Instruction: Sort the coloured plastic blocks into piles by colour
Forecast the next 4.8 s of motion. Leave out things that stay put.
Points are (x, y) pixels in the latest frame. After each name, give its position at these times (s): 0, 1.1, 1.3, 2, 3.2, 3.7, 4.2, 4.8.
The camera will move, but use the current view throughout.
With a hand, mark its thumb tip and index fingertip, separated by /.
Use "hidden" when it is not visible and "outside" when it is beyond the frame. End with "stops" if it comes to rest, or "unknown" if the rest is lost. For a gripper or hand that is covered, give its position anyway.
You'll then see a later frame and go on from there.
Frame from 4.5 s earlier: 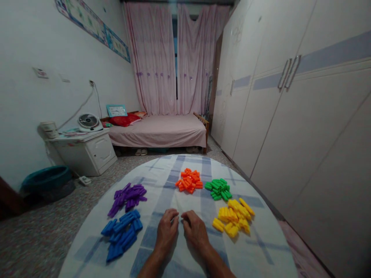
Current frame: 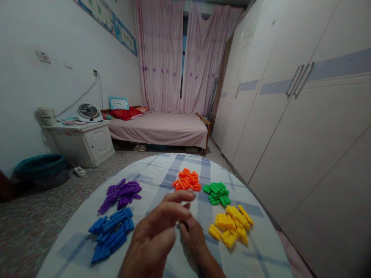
left hand: (177, 210)/(180, 206) (170, 221)/(174, 220) stops

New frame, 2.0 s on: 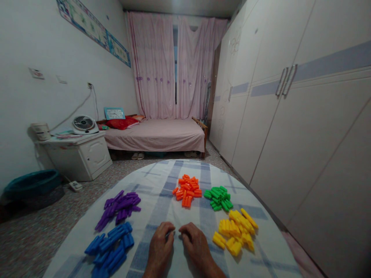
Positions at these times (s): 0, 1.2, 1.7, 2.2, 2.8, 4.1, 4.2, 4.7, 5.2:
bunch of yellow plastic blocks: (236, 231) (236, 231) (236, 231) (236, 231) (236, 231) (230, 230) (227, 228) (201, 224) (190, 230)
left hand: (172, 232)/(176, 231) (172, 232)/(176, 231) (172, 233)/(176, 232) (172, 232)/(176, 231) (172, 233)/(176, 232) (172, 231)/(174, 229) (172, 230)/(174, 228) (168, 222)/(169, 217) (168, 225)/(172, 222)
right hand: (186, 236)/(179, 234) (186, 236)/(179, 234) (186, 236)/(179, 234) (185, 236)/(179, 234) (185, 236)/(179, 234) (245, 216)/(245, 211) (236, 216)/(238, 210) (208, 214)/(212, 205) (210, 218)/(206, 212)

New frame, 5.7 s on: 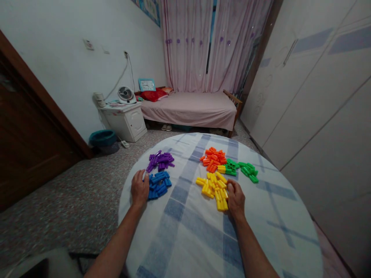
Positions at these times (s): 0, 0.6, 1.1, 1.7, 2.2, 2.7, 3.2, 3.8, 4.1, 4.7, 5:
bunch of blue plastic blocks: (158, 185) (180, 184) (195, 185) (195, 189) stops
bunch of purple plastic blocks: (161, 161) (161, 161) (161, 161) (164, 161) (184, 166) (197, 169) (193, 171) stops
bunch of green plastic blocks: (242, 169) (242, 169) (242, 169) (242, 169) (242, 169) (242, 169) (242, 169) (241, 170) (239, 168) (229, 171) (226, 171)
left hand: (148, 174)/(148, 170) (174, 174)/(177, 173) (188, 172)/(188, 166) (160, 154)/(160, 153) (181, 160)/(183, 159) (191, 164)/(193, 162) (181, 165)/(184, 165) (182, 164)/(185, 166) stops
right hand: (230, 185)/(227, 181) (229, 186)/(227, 181) (228, 186)/(226, 181) (228, 185)/(226, 182) (227, 186)/(226, 183) (227, 186)/(224, 182) (228, 186)/(225, 182) (258, 169)/(260, 167) (250, 165)/(249, 162) (230, 168)/(227, 166) (218, 157)/(215, 154)

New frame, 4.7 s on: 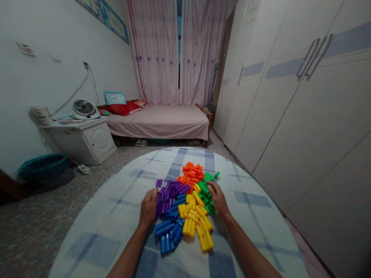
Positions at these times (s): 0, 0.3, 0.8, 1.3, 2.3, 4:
bunch of purple plastic blocks: (170, 195) (170, 195) (170, 195) (170, 195) (170, 195) (168, 187)
bunch of green plastic blocks: (207, 193) (202, 198) (200, 195) (200, 195) (200, 195) (199, 203)
bunch of orange plastic blocks: (191, 175) (191, 175) (191, 178) (190, 183) (190, 187) (184, 184)
left hand: (155, 191)/(161, 192) (156, 191)/(161, 192) (157, 190)/(163, 192) (157, 190)/(163, 192) (157, 190)/(163, 193) (173, 196)/(171, 189)
right hand: (208, 186)/(205, 183) (195, 176)/(191, 172) (186, 165)/(189, 161) (188, 179)/(182, 173) (203, 175)/(201, 174) (202, 189)/(200, 184)

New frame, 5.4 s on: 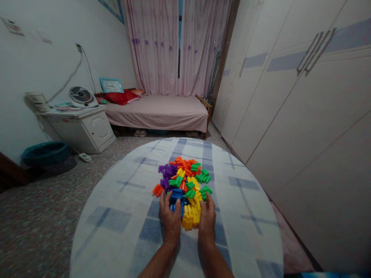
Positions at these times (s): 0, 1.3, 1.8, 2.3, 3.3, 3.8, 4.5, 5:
bunch of yellow plastic blocks: (192, 212) (194, 209) (189, 178) (191, 188) (191, 188) (188, 206) hidden hidden
bunch of blue plastic blocks: (177, 202) (182, 198) (186, 190) (180, 192) hidden hidden hidden hidden
bunch of purple plastic blocks: (168, 175) (168, 175) (168, 175) (167, 171) (168, 172) (168, 172) (167, 170) (171, 164)
left hand: (176, 199)/(173, 192) (188, 215)/(186, 199) (187, 179)/(187, 170) (168, 174)/(165, 170) (162, 179)/(164, 176) (180, 223)/(178, 196) (167, 170)/(165, 164) (179, 172)/(173, 167)
right hand: (203, 201)/(206, 192) (201, 200)/(202, 192) (193, 171)/(192, 165) (206, 181)/(207, 176) (193, 186)/(194, 172) (190, 219)/(190, 194) (193, 164)/(195, 156) (196, 163)/(196, 161)

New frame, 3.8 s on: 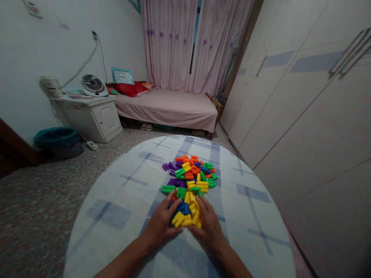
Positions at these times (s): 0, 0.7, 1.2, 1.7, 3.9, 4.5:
bunch of purple plastic blocks: (173, 172) (172, 170) (176, 163) hidden (178, 174) (180, 173)
left hand: (181, 229)/(181, 200) (172, 170)/(170, 163) (184, 173)/(178, 166) unknown
right hand: (191, 226)/(195, 199) (200, 167)/(202, 158) (202, 166)/(203, 163) (184, 172)/(183, 164) (192, 153)/(190, 153) (193, 157)/(189, 162)

